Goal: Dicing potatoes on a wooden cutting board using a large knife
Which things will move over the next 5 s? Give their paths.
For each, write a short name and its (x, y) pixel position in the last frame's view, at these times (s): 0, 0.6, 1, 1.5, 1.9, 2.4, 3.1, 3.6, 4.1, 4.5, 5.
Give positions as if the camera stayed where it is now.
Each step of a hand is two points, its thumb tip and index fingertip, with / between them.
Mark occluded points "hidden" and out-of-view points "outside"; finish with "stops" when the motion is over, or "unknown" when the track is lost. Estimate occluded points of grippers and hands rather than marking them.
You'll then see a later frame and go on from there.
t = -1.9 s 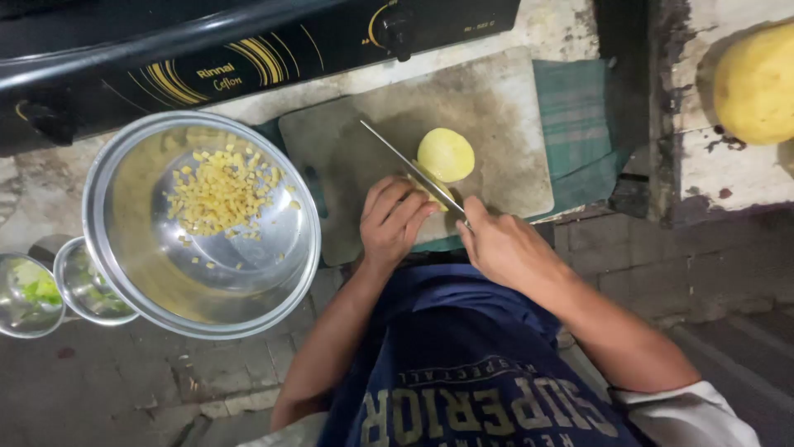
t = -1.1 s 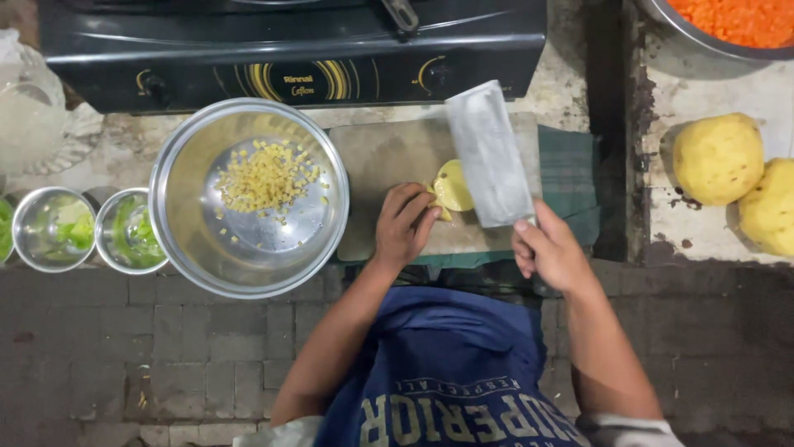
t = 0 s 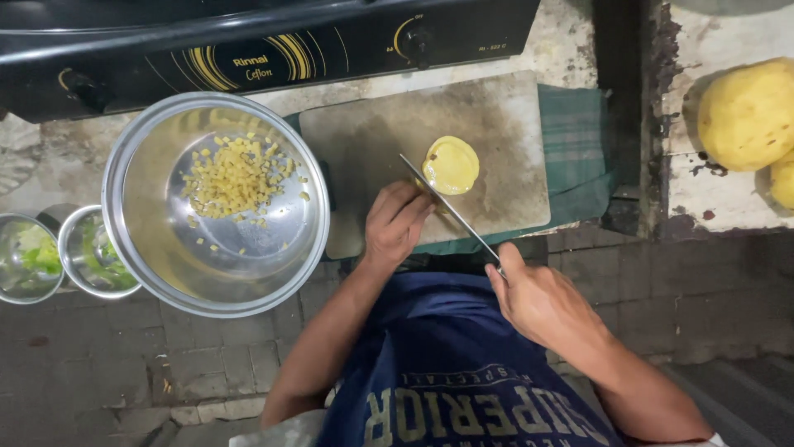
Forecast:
large steel cleaver: (449, 207) (433, 195) (418, 178) (434, 177) (476, 159) (502, 141) (532, 173) (533, 171) (533, 177) (536, 176) (536, 171)
rounded peeled potato end piece: (423, 194) (420, 194) (424, 194) (428, 191) (429, 188) (426, 182) (368, 181) stops
round potato slice: hidden hidden hidden hidden (439, 169) (475, 166) stops
left hand: (433, 201)/(433, 198) (430, 195)/(428, 193) (429, 196)/(428, 194) (438, 206)/(433, 195) (444, 208)/(435, 193) (435, 196)/(419, 168) (431, 155)/(430, 154) (425, 148)/(425, 153) (402, 150)/(403, 153) (428, 154)/(425, 169) (420, 140)/(406, 145)
right hand: (494, 277)/(505, 269) (473, 261)/(484, 249) (453, 239)/(465, 237) (467, 235)/(475, 219) (523, 203)/(513, 194) (546, 188)/(555, 223) (548, 237)/(552, 238) (544, 235)/(551, 229) (543, 241)/(548, 242) stops

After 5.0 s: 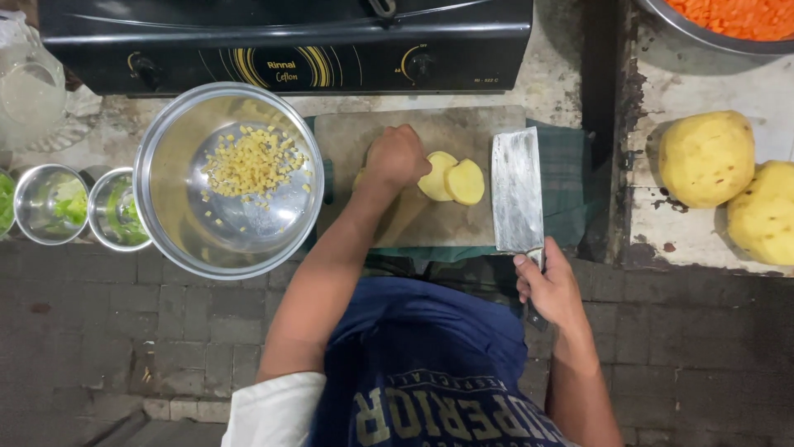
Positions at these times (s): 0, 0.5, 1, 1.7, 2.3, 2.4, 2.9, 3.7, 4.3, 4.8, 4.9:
large steel cleaver: (519, 194) (520, 195) (522, 195) (516, 197) (552, 212) (547, 228) (544, 263) (558, 260) (550, 278) (542, 275) (542, 275)
round potato slice: (465, 183) (465, 183) (465, 183) (465, 183) (491, 192) (491, 200) (494, 197) (504, 199) (499, 208) stops
left hand: (419, 155)/(408, 159) (417, 146)/(414, 153) (397, 159)/(397, 168) (453, 219)/(435, 188) (491, 203)/(492, 198) (497, 213)/(497, 208) (497, 218)/(487, 215) (486, 225)/(497, 195) (493, 231)/(491, 199) stops
right hand: (517, 257)/(526, 259) (519, 257)/(527, 260) (521, 257)/(527, 257) (515, 263)/(526, 268) (558, 282)/(560, 289) (562, 298)/(566, 302) (572, 325)/(582, 329) (582, 325)/(603, 336) (575, 346)/(593, 353) (563, 339)/(580, 347) (565, 339)/(582, 346)

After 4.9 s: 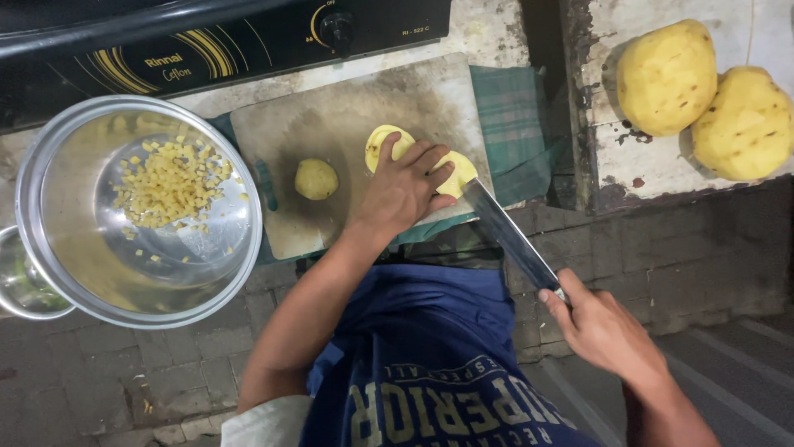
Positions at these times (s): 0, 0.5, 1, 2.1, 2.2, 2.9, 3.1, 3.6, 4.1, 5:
large steel cleaver: (512, 237) (507, 238) (514, 244) (489, 225) (490, 225) (499, 231) (512, 233) (517, 191) (503, 178) (521, 184)
round potato slice: (455, 174) (456, 175) (442, 185) (445, 187) (445, 187) (436, 185) (439, 187) (444, 184) (444, 184) (452, 183)
left hand: (454, 202)/(448, 166) (456, 202)/(448, 167) (423, 209)/(463, 156) (419, 200)/(459, 144) (424, 203)/(456, 144) (418, 198)/(452, 155) (424, 201)/(455, 160) (424, 217)/(432, 207) (303, 245)/(301, 225) (453, 211)/(447, 165)
right hand: (546, 299)/(563, 301) (539, 303)/(557, 306) (553, 309)/(574, 310) (549, 280)/(563, 287) (551, 264)/(559, 275) (547, 275)/(548, 283) (566, 286)/(574, 295) (540, 262)/(550, 263) (518, 249)/(525, 247) (523, 255)/(530, 256)

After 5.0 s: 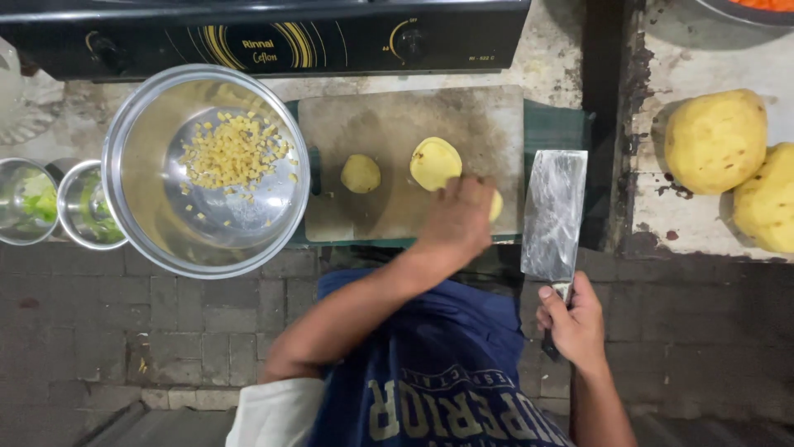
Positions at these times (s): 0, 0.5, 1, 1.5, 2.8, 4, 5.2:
large steel cleaver: (555, 219) (539, 217) (533, 218) (521, 212) (473, 207) (460, 207) (454, 200)
stack of potato slices: (435, 164) (435, 164) (443, 172) (443, 169) (434, 199) stops
round potato slice: (489, 204) (441, 167) (447, 167) (443, 163) hidden hidden hidden
left hand: (484, 231)/(487, 186) (426, 195)/(453, 159) (447, 159)/(447, 161) (432, 199)/(462, 145) (441, 231)/(433, 196) (444, 218)/(448, 197) (443, 221)/(444, 203)
right hand: (545, 288)/(551, 291) (532, 289)/(537, 287) (528, 287)/(532, 287) (518, 283)/(526, 287) (494, 274)/(498, 264) (481, 276)/(491, 270) (482, 266)/(490, 263)

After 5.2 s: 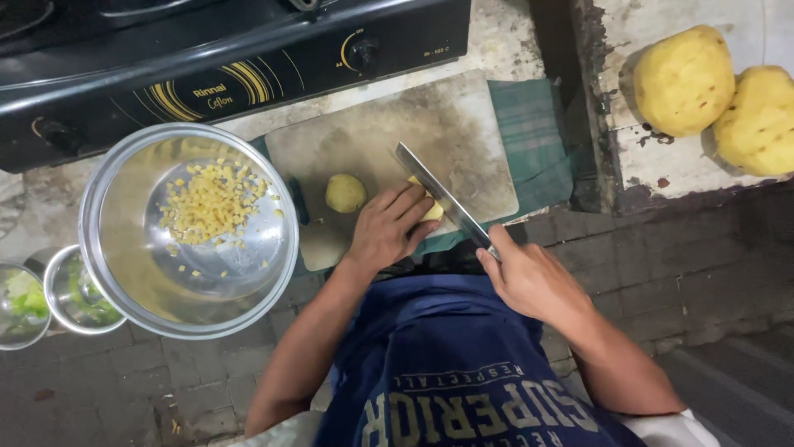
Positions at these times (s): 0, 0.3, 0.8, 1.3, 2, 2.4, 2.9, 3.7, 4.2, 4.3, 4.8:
large steel cleaver: (444, 197) (439, 196) (429, 181) (438, 196) (416, 180) (428, 184) (430, 194) (425, 182) (415, 194) (411, 189) (411, 180)
left hand: (438, 220)/(435, 203) (438, 218)/(435, 199) (434, 222)/(428, 204) (436, 222)/(427, 205) (436, 215)/(427, 198) (439, 225)/(429, 208) (432, 217)/(426, 202) (429, 223)/(422, 212) (427, 219)/(423, 208) (428, 217)/(425, 206) (424, 222)/(417, 210)
right hand: (488, 256)/(495, 250) (484, 255)/(491, 252) (472, 238)/(479, 230) (483, 254)/(490, 247) (460, 238)/(469, 233) (473, 244)/(482, 237) (478, 252)/(485, 245) (468, 242)/(479, 234) (463, 257)/(472, 251) (457, 248)/(468, 243) (454, 236)/(464, 227)

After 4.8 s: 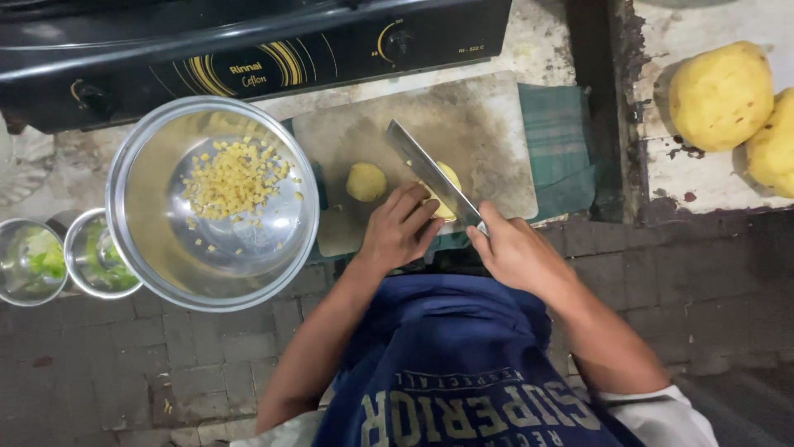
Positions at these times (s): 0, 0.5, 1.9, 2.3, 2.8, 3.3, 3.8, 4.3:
large steel cleaver: (434, 175) (439, 192) (426, 187) (424, 185) (424, 174) (425, 187) (422, 182) (429, 171)
right hand: (472, 234)/(483, 227) (481, 251)/(491, 245) (470, 247)/(479, 245) (463, 237)/(474, 228) (466, 231)/(477, 222) (468, 248)/(481, 240) (462, 236)/(477, 233) (470, 229)/(485, 223)

